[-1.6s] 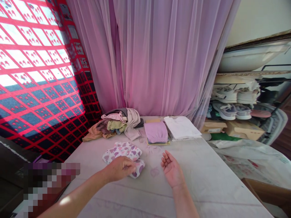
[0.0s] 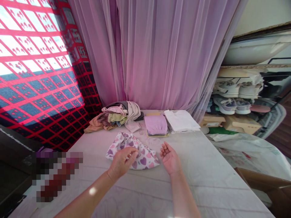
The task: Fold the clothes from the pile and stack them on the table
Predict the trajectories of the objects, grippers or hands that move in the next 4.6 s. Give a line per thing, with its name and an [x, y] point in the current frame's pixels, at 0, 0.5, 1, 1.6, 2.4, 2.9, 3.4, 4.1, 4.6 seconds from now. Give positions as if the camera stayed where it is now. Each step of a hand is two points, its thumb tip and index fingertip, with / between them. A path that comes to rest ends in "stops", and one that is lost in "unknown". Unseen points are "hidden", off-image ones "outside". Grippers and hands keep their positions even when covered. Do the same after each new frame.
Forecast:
white shorts with purple and pink hearts: [133, 150] [134, 153] [133, 149] [129, 149] [129, 180] [129, 173] [129, 172] [130, 169] [132, 167]
left hand: [136, 153]/[139, 154] [125, 140]/[120, 135] [123, 135]/[120, 128] [116, 154]/[120, 152] [101, 178]/[105, 182] [116, 145]/[117, 145] [118, 143]/[118, 144] [131, 142]/[133, 138] [123, 132]/[123, 131]
right hand: [167, 145]/[166, 143] [156, 148]/[155, 147] [155, 151]/[152, 149] [150, 156]/[150, 156] [171, 171]/[172, 181] [152, 144]/[155, 150] [153, 143]/[157, 139] [139, 148]/[141, 141] [143, 151]/[148, 143]

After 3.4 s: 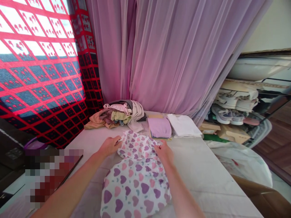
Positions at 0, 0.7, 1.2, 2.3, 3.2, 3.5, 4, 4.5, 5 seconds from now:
white shorts with purple and pink hearts: [137, 174] [136, 172] [139, 170] [140, 172] [141, 175] stops
left hand: [121, 142]/[121, 143] [134, 142]/[136, 139] [126, 131]/[125, 131] [137, 144]/[138, 142] [131, 142]/[132, 138] [117, 167]/[117, 168] [117, 166]/[116, 167] [111, 180]/[117, 169] [110, 171]/[117, 166]
right hand: [157, 145]/[160, 141] [143, 149]/[144, 142] [146, 153]/[151, 144] [146, 152]/[151, 144] [153, 150]/[153, 143] [154, 175]/[150, 164] [152, 183]/[151, 171] stops

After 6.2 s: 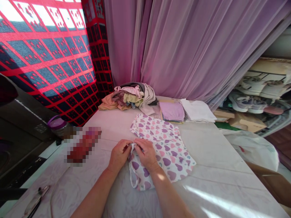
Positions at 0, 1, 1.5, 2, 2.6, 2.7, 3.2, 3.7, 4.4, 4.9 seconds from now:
white shorts with purple and pink hearts: [159, 150] [160, 150] [160, 150] [160, 150] [160, 150] [161, 149] [161, 146] [161, 142] stops
left hand: [130, 146]/[133, 145] [133, 146]/[133, 147] [133, 147]/[134, 147] [134, 148]/[135, 145] [135, 150]/[137, 145] [133, 149]/[135, 144] [131, 149]/[135, 148] [140, 153]/[142, 153] [138, 155]/[141, 155] [138, 153]/[139, 153]
right hand: [136, 145]/[132, 141] [137, 146]/[134, 144] [137, 144]/[135, 147] [139, 143]/[137, 145] [135, 148]/[137, 150] [139, 147]/[138, 148] [152, 138]/[153, 135] [149, 141]/[146, 144] [145, 146]/[145, 151] [144, 150]/[142, 143]

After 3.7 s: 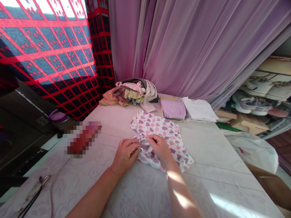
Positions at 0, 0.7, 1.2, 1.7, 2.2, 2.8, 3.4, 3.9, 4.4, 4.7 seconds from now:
white shorts with purple and pink hearts: [161, 139] [161, 139] [161, 138] [161, 138] [161, 139] [162, 139] [161, 139] [161, 139] [166, 142] [166, 143]
left hand: [139, 149]/[141, 149] [137, 150]/[140, 151] [137, 149]/[138, 149] [141, 151]/[140, 149] [141, 150]/[141, 150] [141, 151]/[141, 151] [136, 147]/[138, 147] [129, 131]/[130, 126] [145, 136]/[146, 136] [146, 136]/[148, 137]
right hand: [148, 138]/[146, 140] [145, 143]/[144, 147] [143, 146]/[141, 140] [145, 147]/[142, 146] [143, 149]/[137, 140] [144, 147]/[141, 148] [150, 140]/[147, 141] [147, 142]/[142, 142] [148, 142]/[144, 142] [151, 140]/[146, 135]

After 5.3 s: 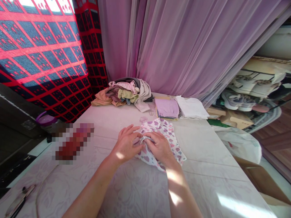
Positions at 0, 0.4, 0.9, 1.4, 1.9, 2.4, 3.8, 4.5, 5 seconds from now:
white shorts with purple and pink hearts: [160, 142] [160, 143] [160, 146] [157, 148] [153, 150] [156, 152] [151, 147] [154, 151] [153, 149]
left hand: [142, 145]/[143, 138] [139, 141]/[142, 140] [143, 146]/[146, 144] [137, 143]/[136, 147] [138, 140]/[140, 132] [141, 144]/[146, 131] [132, 136]/[136, 132] [136, 141]/[141, 136] [135, 139]/[139, 130]
right hand: [146, 138]/[142, 137] [146, 140]/[142, 138] [151, 144]/[146, 143] [164, 149]/[163, 151] [149, 150]/[148, 154] [150, 144]/[150, 146] [158, 139]/[157, 133] [156, 140]/[152, 137] [155, 145]/[151, 142]

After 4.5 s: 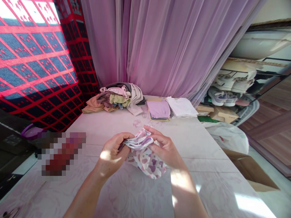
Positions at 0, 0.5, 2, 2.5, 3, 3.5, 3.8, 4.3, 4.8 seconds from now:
white shorts with purple and pink hearts: [145, 154] [145, 152] [146, 153] [145, 154] [144, 155] [143, 155] [144, 149] [139, 99] [145, 138]
left hand: [128, 145]/[133, 140] [127, 144]/[130, 134] [127, 142]/[127, 143] [121, 142]/[125, 138] [122, 141]/[123, 139] [119, 142]/[121, 138] [121, 132]/[119, 132] [124, 70]/[118, 68] [120, 88]/[123, 86]
right hand: [147, 143]/[143, 141] [146, 148]/[142, 145] [166, 138]/[157, 133] [153, 148]/[148, 138] [149, 147]/[147, 142] [155, 145]/[151, 145] [157, 131]/[158, 133] [162, 75]/[169, 76] [168, 90]/[172, 93]

